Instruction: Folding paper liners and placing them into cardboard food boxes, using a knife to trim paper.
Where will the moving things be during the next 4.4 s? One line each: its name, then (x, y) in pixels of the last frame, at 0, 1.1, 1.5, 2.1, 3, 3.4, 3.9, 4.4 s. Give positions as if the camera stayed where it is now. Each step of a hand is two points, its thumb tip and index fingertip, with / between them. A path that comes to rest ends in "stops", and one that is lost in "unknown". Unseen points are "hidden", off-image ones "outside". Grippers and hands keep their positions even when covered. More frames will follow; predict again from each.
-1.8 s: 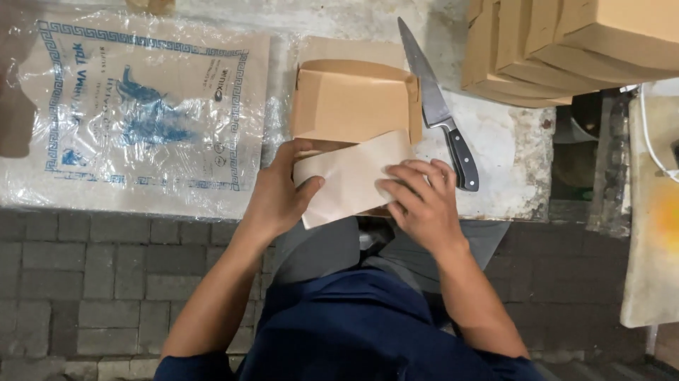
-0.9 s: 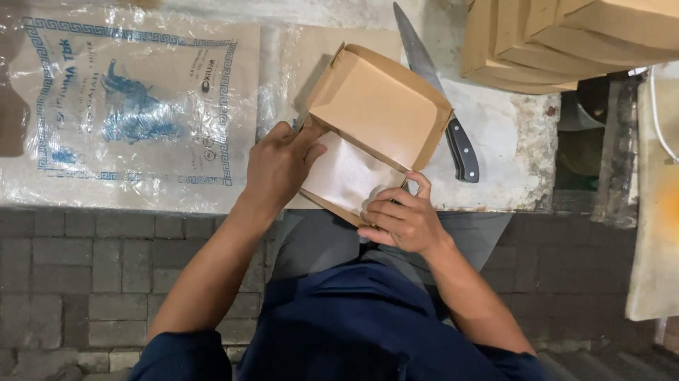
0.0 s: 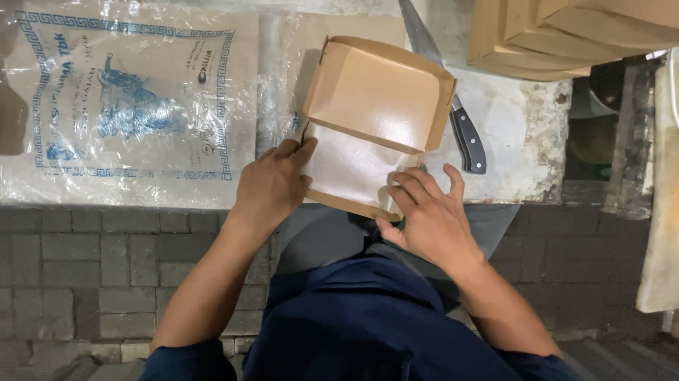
brown cardboard food box: (373, 127) (380, 127) (371, 128) (387, 122) (378, 154) (383, 162) (380, 142) (372, 133)
small glossy paper liner: (355, 167) (356, 166) (364, 168) (379, 167) (379, 178) (391, 181) hidden hidden
left hand: (307, 180)/(312, 147) (294, 166)/(313, 137) (318, 187)/(315, 145) (331, 92)/(306, 76) (331, 196)/(324, 157) (335, 216)/(331, 162) (344, 206)/(330, 170) (344, 200)/(327, 167)
right hand: (376, 215)/(390, 191) (393, 200)/(404, 168) (407, 196)/(417, 164) (435, 179)/(454, 154) (431, 157)/(440, 141) (420, 192)/(462, 157) (360, 220)/(372, 183) (354, 200)/(358, 186)

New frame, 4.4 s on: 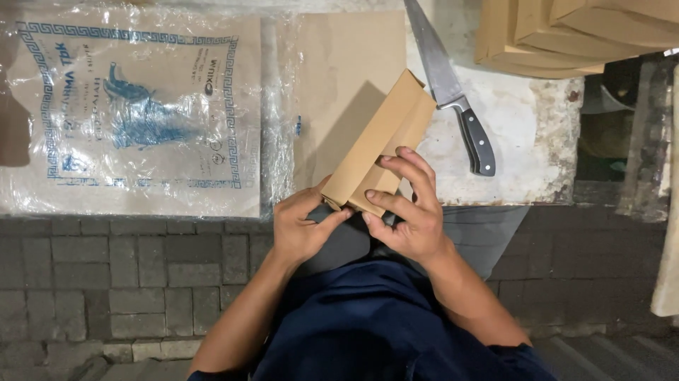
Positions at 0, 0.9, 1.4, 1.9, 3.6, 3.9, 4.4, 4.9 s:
brown cardboard food box: (380, 143) (415, 160) outside outside stops
brown cardboard food box: hidden hidden hidden hidden hidden (378, 138) (412, 174) (401, 165)
left hand: (352, 210)/(335, 177) (413, 245)/(389, 175) outside outside unknown
right hand: (363, 211)/(367, 197) (447, 297)/(460, 244) (408, 204)/(406, 189) (385, 257)/(382, 224) (357, 175)/(358, 171) (371, 219)/(445, 117) (417, 199)/(480, 117) (469, 158)/(466, 104)

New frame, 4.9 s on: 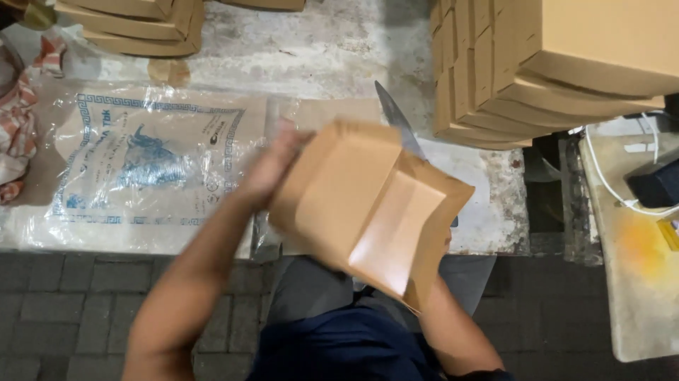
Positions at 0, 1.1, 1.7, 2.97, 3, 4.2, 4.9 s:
brown cardboard food box: (371, 212) (351, 51) (351, 51) hidden hidden hidden hidden
large brown paper sheet: (324, 113) (324, 113) (337, 184) (331, 125) (331, 123) (352, 124) (360, 146)
black-handled chef's knife: (398, 122) (398, 122) (398, 122) (398, 122) (398, 122) (398, 122) (426, 147)
left hand: (308, 124)/(325, 135) (346, 200)/(349, 166) (312, 228)/(310, 239) (323, 228)/(323, 205) (327, 228)/(329, 204) (333, 229)/(339, 205) (336, 231)/(339, 204)
right hand: (429, 209)/(425, 167) (374, 257)/(371, 230) (429, 220)/(453, 203) (358, 223)/(367, 196) (358, 223)/(367, 196) (369, 217)/(384, 189) (416, 172)/(425, 166)

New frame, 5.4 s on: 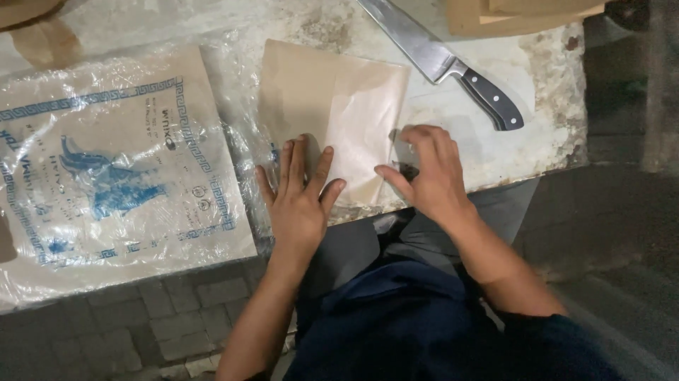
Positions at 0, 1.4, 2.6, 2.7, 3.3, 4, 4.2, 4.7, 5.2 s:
large brown paper sheet: (331, 125) (366, 148) (395, 160) (393, 153) (370, 136) (376, 139) stops
left hand: (345, 182)/(331, 149) (295, 199)/(297, 169) (346, 215)/(342, 190) (346, 210)/(323, 184) (336, 199)/(348, 172) (349, 209)/(364, 193) (349, 208)/(363, 196) (345, 209)/(361, 199) (342, 210)/(354, 199)
right hand: (377, 168)/(400, 133) (394, 222)/(379, 210) (409, 217)/(398, 212) (400, 215)/(389, 208) (380, 204)/(373, 193) (381, 218)/(388, 196) (378, 216)/(388, 194) (373, 217)/(374, 198) (372, 217)/(374, 206)

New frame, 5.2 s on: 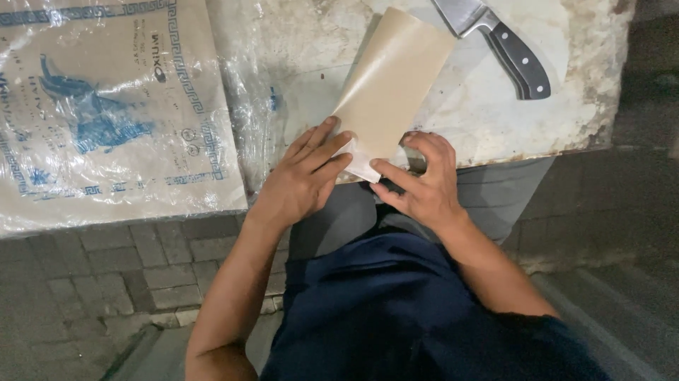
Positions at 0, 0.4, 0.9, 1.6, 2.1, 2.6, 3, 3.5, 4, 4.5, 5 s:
large brown paper sheet: (389, 93) (389, 90) (378, 87) (370, 90) (366, 91) (360, 88) (359, 91) (355, 103) (348, 105) (357, 102) (364, 127)
black-handled chef's knife: (477, 19) (477, 19) (477, 19) (477, 19) (477, 19) (477, 19) (477, 19) (477, 19) (477, 19) (465, 8) (457, 46)
left hand: (339, 167)/(354, 157) (355, 174)/(366, 157) (359, 173)/(380, 152) (357, 176)/(370, 152) (354, 169)/(357, 147) (330, 163)/(330, 146) (326, 165)/(327, 147) (324, 165)/(323, 148) (320, 179)/(323, 160) (366, 194)/(351, 161) (312, 145)/(330, 122)
right hand: (371, 179)/(375, 165) (370, 178)/(369, 162) (372, 176)/(367, 160) (371, 177)/(370, 152) (365, 181)/(366, 155) (344, 169)/(335, 129) (329, 135)/(321, 104) (344, 37)/outside (353, 68)/(344, 39) (453, 64)/(478, 13) (492, 102)/(501, 74)

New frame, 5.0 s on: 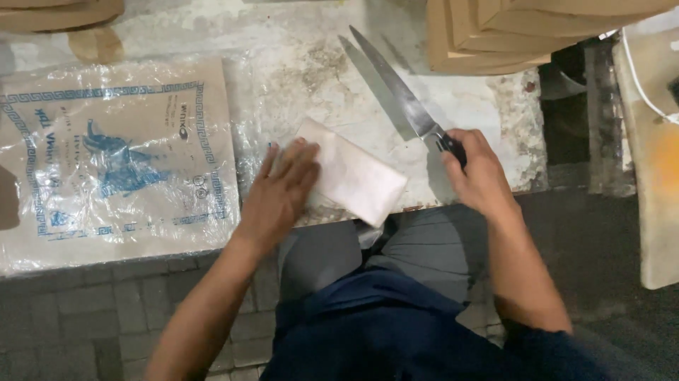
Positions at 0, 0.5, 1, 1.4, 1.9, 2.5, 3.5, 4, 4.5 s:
large brown paper sheet: (345, 173) (344, 171) (348, 174) (352, 172) (355, 161) (352, 149) (366, 174) (372, 180) (371, 182)
black-handled chef's knife: (416, 114) (473, 235) (443, 266) (438, 265) (393, 233) (382, 232) (404, 235) (398, 214) (430, 202)
left hand: (302, 187)/(317, 169) (384, 238)/(377, 168) (371, 218)/(371, 204) (370, 207)/(374, 203) (399, 183)/(364, 134) (394, 186)/(377, 134) (402, 206)/(393, 157) (393, 182)/(386, 134) (394, 184)/(389, 135)
right hand: (445, 154)/(450, 134) (478, 280)/(473, 260) (468, 305)/(465, 278) (465, 304)/(463, 279) (399, 269)/(408, 253) (372, 241)/(374, 258) (398, 268)/(397, 278) (387, 245)/(380, 247) (416, 237)/(410, 246)

